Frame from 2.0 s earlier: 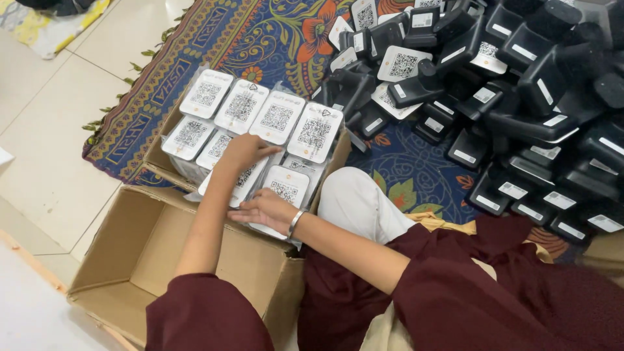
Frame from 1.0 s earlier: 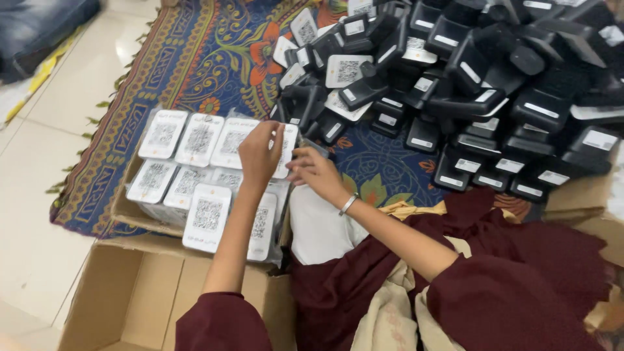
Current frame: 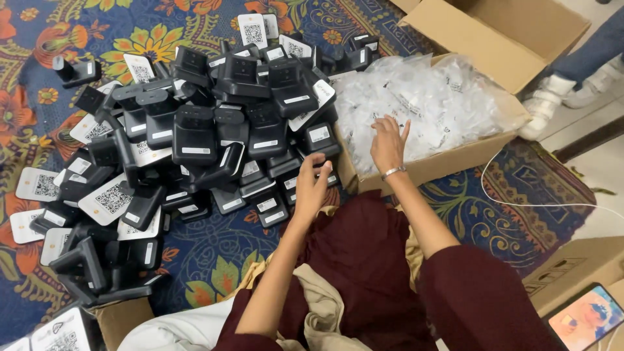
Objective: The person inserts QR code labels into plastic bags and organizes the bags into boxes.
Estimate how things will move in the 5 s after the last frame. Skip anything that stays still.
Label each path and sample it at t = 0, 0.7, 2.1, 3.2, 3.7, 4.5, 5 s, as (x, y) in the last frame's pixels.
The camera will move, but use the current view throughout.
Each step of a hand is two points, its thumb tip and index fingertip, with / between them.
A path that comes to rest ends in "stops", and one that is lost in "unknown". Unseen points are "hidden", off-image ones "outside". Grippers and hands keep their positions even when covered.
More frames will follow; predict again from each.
clear plastic bag: hidden (256, 232) (220, 205) (224, 203) (253, 181) (231, 203) (210, 228)
left hand: (328, 164)/(321, 156) (226, 212)/(249, 207) (180, 218)/(190, 201) (136, 183)/(152, 196) (185, 194)/(174, 185) (191, 210)/(157, 199) (239, 220)/(226, 204)
right hand: (380, 139)/(374, 128) (271, 204)/(266, 202) (272, 203)/(260, 207) (269, 190)/(253, 176) (290, 178)/(287, 148) (278, 194)/(270, 161) (262, 204)/(245, 194)

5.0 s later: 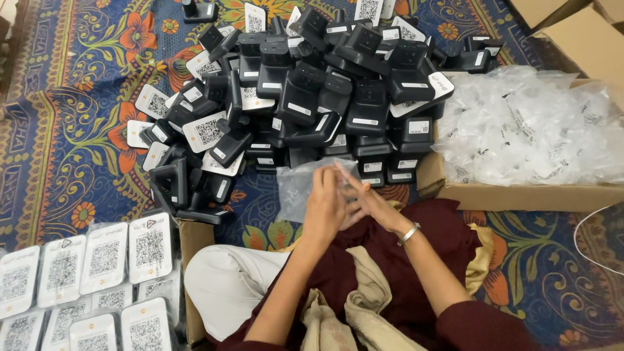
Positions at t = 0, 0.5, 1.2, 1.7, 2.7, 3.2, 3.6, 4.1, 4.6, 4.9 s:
clear plastic bag: (312, 190) (292, 193) (267, 187) (276, 216) (263, 195) (286, 188) (299, 202) (296, 200) (298, 204) (295, 199)
black stand with white QR code face: (300, 95) (300, 95) (301, 102) (302, 169) (303, 189) (283, 190) (299, 207) (297, 211) stops
left hand: (341, 191)/(336, 173) (268, 195)/(274, 178) (249, 185)/(250, 163) (250, 183)/(256, 156) (290, 196)/(299, 163) (309, 193)/(303, 155) (292, 197)/(294, 167) (281, 186)/(294, 174) (274, 190)/(274, 183) (261, 176)/(260, 158)
right hand: (368, 183)/(344, 170) (304, 130)/(294, 96) (317, 104)/(321, 75) (334, 149)/(314, 148) (323, 180)/(317, 172) (289, 179)/(290, 173) (297, 190)/(298, 189) (328, 197)/(316, 195) (321, 178)/(319, 177) (317, 166)/(317, 164)

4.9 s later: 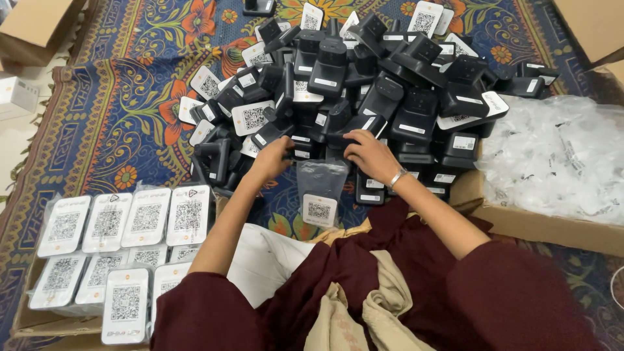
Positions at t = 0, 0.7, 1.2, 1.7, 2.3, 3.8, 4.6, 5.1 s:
clear plastic bag: (321, 193) (313, 198) (315, 201) (320, 211) (287, 169) (33, 307) (57, 294) (57, 294)
black stand with white QR code face: (320, 207) (311, 209) (313, 210) (319, 213) (287, 171) (33, 307) (57, 294) (57, 294)
left hand: (290, 165)/(292, 148) (311, 175)/(309, 172) (311, 171)/(304, 165) (334, 203)/(324, 192) (260, 168)/(269, 165) (58, 320)/(30, 334) (204, 191)/(189, 173) (393, 177)/(401, 150)
right hand: (349, 164)/(350, 162) (330, 187)/(325, 185) (324, 181)/(321, 182) (337, 196)/(340, 191) (317, 179)/(329, 157) (64, 290)/(40, 277) (217, 188)/(206, 173) (415, 170)/(412, 159)

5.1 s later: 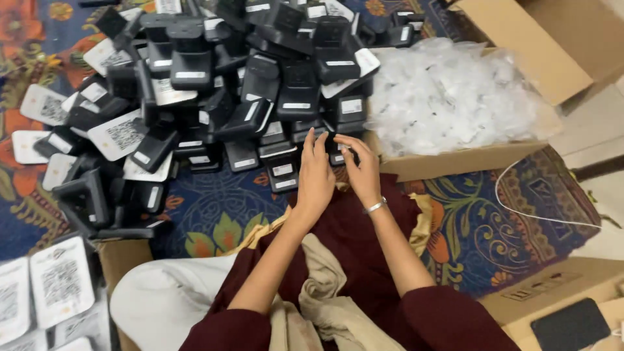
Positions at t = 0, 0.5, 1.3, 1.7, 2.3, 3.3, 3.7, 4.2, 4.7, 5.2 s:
clear plastic bag with recycling mark: hidden (386, 122) (286, 205) (264, 201) (243, 198) (296, 185) (282, 181) (244, 172) (275, 161) (225, 167)
left hand: (323, 162)/(323, 132) (354, 157)/(357, 137) (259, 195)/(236, 168) (211, 188)/(216, 188) (193, 192)/(200, 188) (255, 176)/(253, 173) (230, 174)/(234, 175) (184, 182)/(185, 163) (211, 197)/(216, 172) (209, 194)/(201, 194)
right hand: (341, 150)/(335, 139) (388, 137)/(395, 119) (293, 182)/(292, 173) (300, 176)/(295, 163) (294, 193)/(264, 193) (332, 160)/(320, 155) (323, 155)/(322, 144) (300, 169)/(293, 164) (334, 152)/(330, 150) (308, 167)/(306, 160)

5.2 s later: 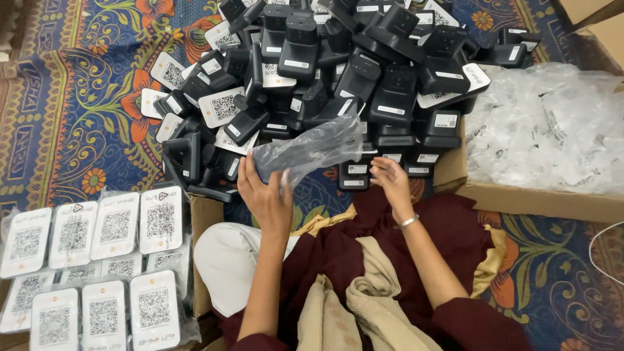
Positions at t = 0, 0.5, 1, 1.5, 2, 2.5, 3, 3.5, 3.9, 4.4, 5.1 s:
clear plastic bag with recycling mark: (307, 151) (275, 145) (304, 192) (282, 175) (314, 186) (313, 185) (300, 184) (314, 183) (307, 181) (306, 190) (307, 177)
black stand with white QR code face: (331, 111) (331, 111) (324, 114) (349, 178) (364, 187) (347, 196) (335, 191) (311, 184) (292, 187) (302, 201) (305, 193)
left hand: (288, 173)/(281, 172) (264, 179)/(257, 184) (282, 180)/(280, 171) (259, 181)/(264, 176) (297, 176)/(305, 158) (303, 177)/(316, 156) (340, 195)/(351, 170) (342, 199)/(355, 169) (311, 185)/(315, 156) (279, 178)/(294, 147) (276, 155)/(275, 150)
right hand: (377, 166)/(376, 158) (341, 116)/(341, 104) (320, 134)/(338, 102) (379, 181)/(341, 172) (400, 184)/(369, 176) (364, 194)/(353, 195) (351, 198)/(349, 201) (340, 189)/(341, 190) (319, 185)/(322, 182) (331, 163)/(314, 161) (342, 155)/(342, 152)

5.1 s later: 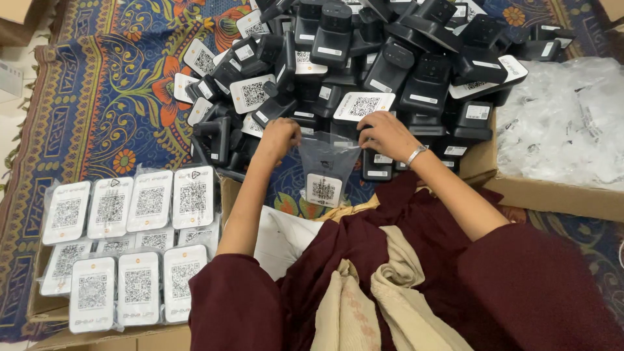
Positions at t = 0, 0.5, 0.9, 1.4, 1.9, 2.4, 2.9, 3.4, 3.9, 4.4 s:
clear plastic bag with recycling mark: (327, 170) (330, 170) (329, 181) (326, 184) (332, 188) (337, 155) (305, 156) (213, 206) (41, 273) (0, 293)
black stand with white QR code face: (325, 185) (326, 189) (327, 189) (326, 188) (332, 190) (337, 155) (305, 156) (213, 206) (41, 273) (0, 293)
left hand: (297, 147)/(296, 142) (315, 155)/(311, 152) (328, 164)/(321, 156) (327, 150)/(321, 141) (343, 177)/(334, 163) (311, 147)/(319, 154) (288, 174)/(287, 166) (187, 208)/(193, 195) (11, 300)/(8, 293) outside
right hand: (364, 149)/(364, 146) (348, 171)/(360, 153) (343, 169)/(342, 167) (333, 167)/(330, 162) (346, 177)/(342, 169) (353, 184)/(356, 176) (320, 171)/(328, 136) (209, 185)/(212, 175) (84, 259)/(47, 230) (50, 283)/(2, 261)

